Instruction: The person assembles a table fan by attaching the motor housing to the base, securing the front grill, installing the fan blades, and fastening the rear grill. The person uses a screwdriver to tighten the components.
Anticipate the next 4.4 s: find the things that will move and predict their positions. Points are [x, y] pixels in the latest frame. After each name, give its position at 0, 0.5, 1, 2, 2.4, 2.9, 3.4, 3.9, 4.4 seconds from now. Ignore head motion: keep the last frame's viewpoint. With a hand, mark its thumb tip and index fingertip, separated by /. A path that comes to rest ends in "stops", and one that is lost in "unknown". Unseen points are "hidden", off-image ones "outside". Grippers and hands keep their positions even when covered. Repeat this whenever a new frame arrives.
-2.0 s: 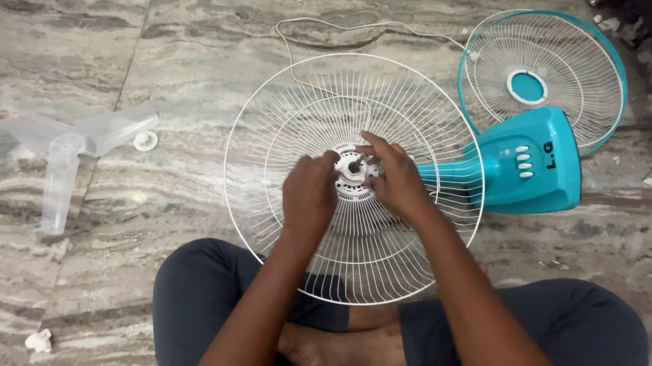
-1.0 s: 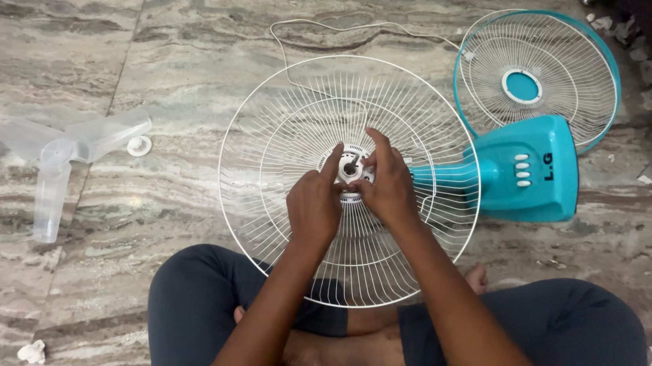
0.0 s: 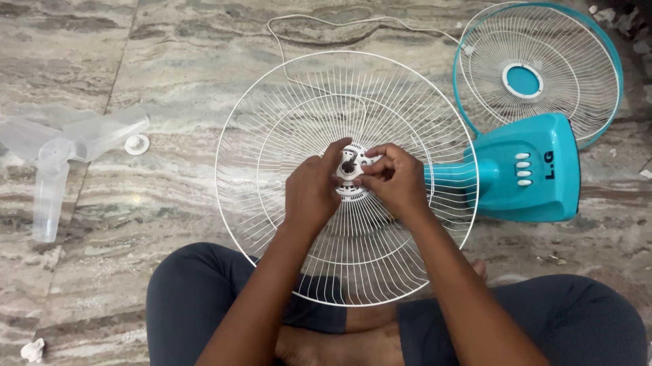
amber-handled screwdriver: [395, 219] [395, 219] [395, 219] [395, 219] [395, 219] [395, 219] [408, 219] [416, 220] [546, 248]
left hand: [340, 174]/[349, 138] [340, 169]/[356, 135] [338, 174]/[340, 145] [338, 178]/[339, 156] [344, 182]/[341, 160] stops
right hand: [356, 180]/[367, 157] [358, 181]/[367, 174] [361, 190]/[363, 137] [352, 198]/[356, 153] [352, 200]/[355, 156] [478, 155]/[483, 148] [404, 216]/[406, 212] [434, 232]/[435, 221] [547, 256]/[537, 244]

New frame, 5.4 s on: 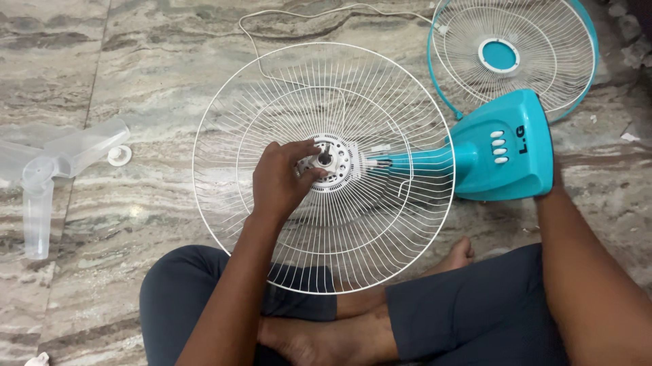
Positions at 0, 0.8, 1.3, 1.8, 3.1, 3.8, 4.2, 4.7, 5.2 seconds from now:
white round blade cap: [119, 156] [119, 156] [119, 156] [119, 156] [133, 160] [283, 126] [313, 131] [187, 118] [149, 184]
left hand: [325, 174]/[319, 151] [317, 169]/[318, 148] [317, 170]/[322, 150] [314, 165]/[311, 139] [135, 169]/[131, 157] [292, 135]/[283, 111] [319, 142]/[314, 116] [190, 127]/[178, 108] [163, 188]/[145, 178]
right hand: [551, 150]/[549, 146] [322, 176]/[324, 131] [327, 173]/[329, 158] [325, 172]/[329, 147] [325, 172]/[322, 164] [352, 200]/[348, 190] [350, 222]/[348, 215] [331, 225]/[329, 216] [287, 221]/[283, 213]

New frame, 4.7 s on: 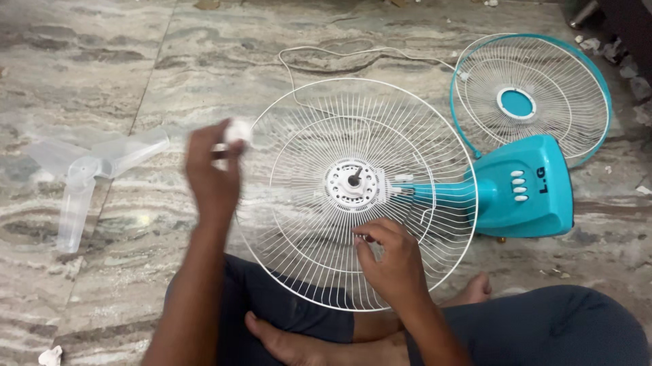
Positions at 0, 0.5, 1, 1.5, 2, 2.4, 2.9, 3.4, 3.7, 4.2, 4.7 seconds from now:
translucent three-blade fan propeller: [84, 170] [84, 170] [84, 170] [86, 163] [203, 72] [387, 171] [381, 164] [364, 168] [357, 167] [363, 160] [362, 162]
white round blade cap: [238, 133] [185, 191] [185, 197] stops
left hand: [239, 141]/[232, 124] [197, 195]/[182, 184] [126, 189]/[103, 177] [100, 226]/[90, 223] [140, 144]/[149, 133] [294, 181]/[300, 171] [274, 160]/[270, 152] [315, 165]/[342, 166] [315, 166]/[347, 167] [311, 163]/[352, 166] [317, 174]/[349, 176]
right hand: [357, 241]/[356, 233] [318, 234]/[314, 226] [323, 227]/[321, 219] [329, 228]/[326, 219] [359, 215]/[358, 209] [441, 179]/[414, 172] [398, 182]/[399, 159] [386, 178]/[396, 150] [378, 177]/[385, 147] [382, 168]/[398, 144] [379, 171]/[394, 149]

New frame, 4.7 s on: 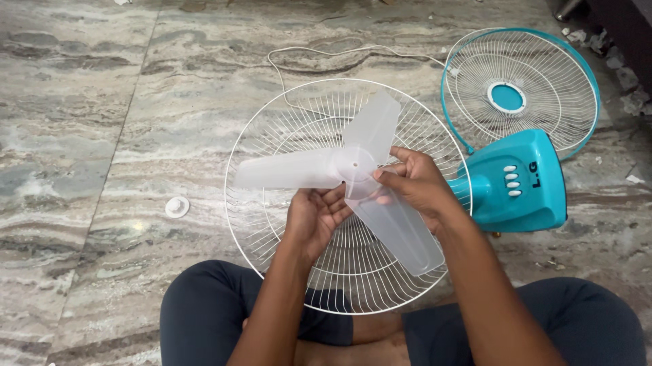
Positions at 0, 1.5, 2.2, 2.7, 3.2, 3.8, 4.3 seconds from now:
white round blade cap: [177, 206] [177, 206] [177, 206] [177, 206] [179, 203] [182, 199] [166, 115]
left hand: [309, 179]/[343, 179] [351, 185]/[343, 165] [344, 178]/[349, 165] [344, 168]/[341, 149] [196, 151]/[190, 148] [188, 206]/[180, 194] [163, 128]/[162, 112]
right hand: [374, 174]/[387, 150] [361, 186]/[370, 157] [355, 199]/[359, 161] [354, 199]/[358, 166] [352, 183]/[353, 160] [355, 174]/[357, 156] [369, 179]/[372, 162]

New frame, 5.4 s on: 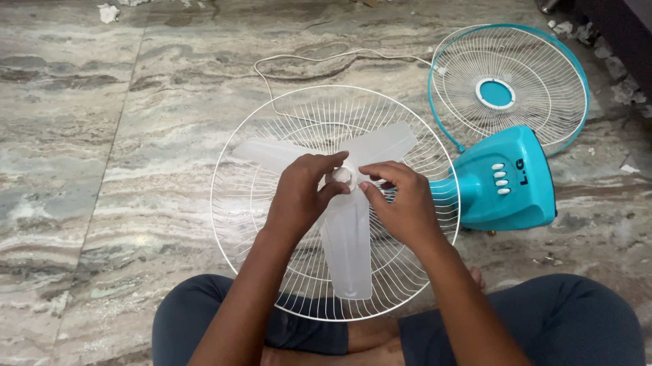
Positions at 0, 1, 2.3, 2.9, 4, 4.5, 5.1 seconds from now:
left hand: [348, 190]/[345, 156] [329, 186]/[332, 164] [326, 193]/[332, 157] [328, 194]/[333, 161] [328, 193]/[333, 165] [330, 195]/[335, 164] [331, 198]/[332, 164]
right hand: [363, 186]/[362, 170] [350, 171]/[343, 159] [343, 182]/[338, 166] [344, 183]/[338, 167] [346, 180]/[340, 166] [344, 181]/[343, 168] [348, 182]/[349, 169]

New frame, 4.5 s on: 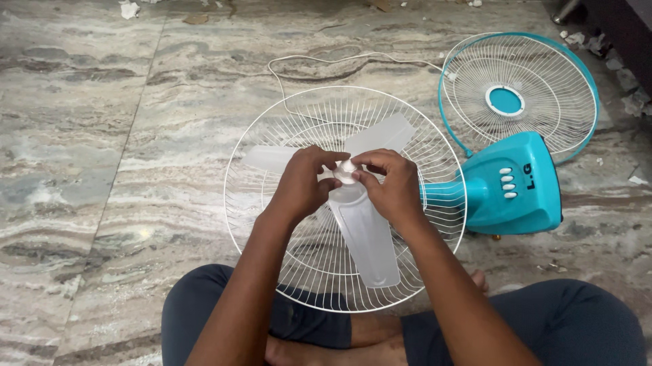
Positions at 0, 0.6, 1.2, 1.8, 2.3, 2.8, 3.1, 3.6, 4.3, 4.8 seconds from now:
left hand: [340, 187]/[347, 157] [342, 190]/[344, 157] [341, 187]/[337, 162] [341, 187]/[338, 161] [341, 188]/[334, 166] [340, 188]/[341, 160] [342, 188]/[335, 165] [339, 188]/[346, 157] [339, 188]/[342, 154] [338, 187]/[339, 161]
right hand: [355, 175]/[354, 161] [359, 175]/[360, 163] [369, 174]/[357, 164] [371, 177]/[356, 160] [371, 177]/[357, 160] [371, 176]/[357, 159] [372, 178]/[355, 160] [371, 177]/[355, 160] [369, 177]/[355, 159] [364, 181]/[351, 159]

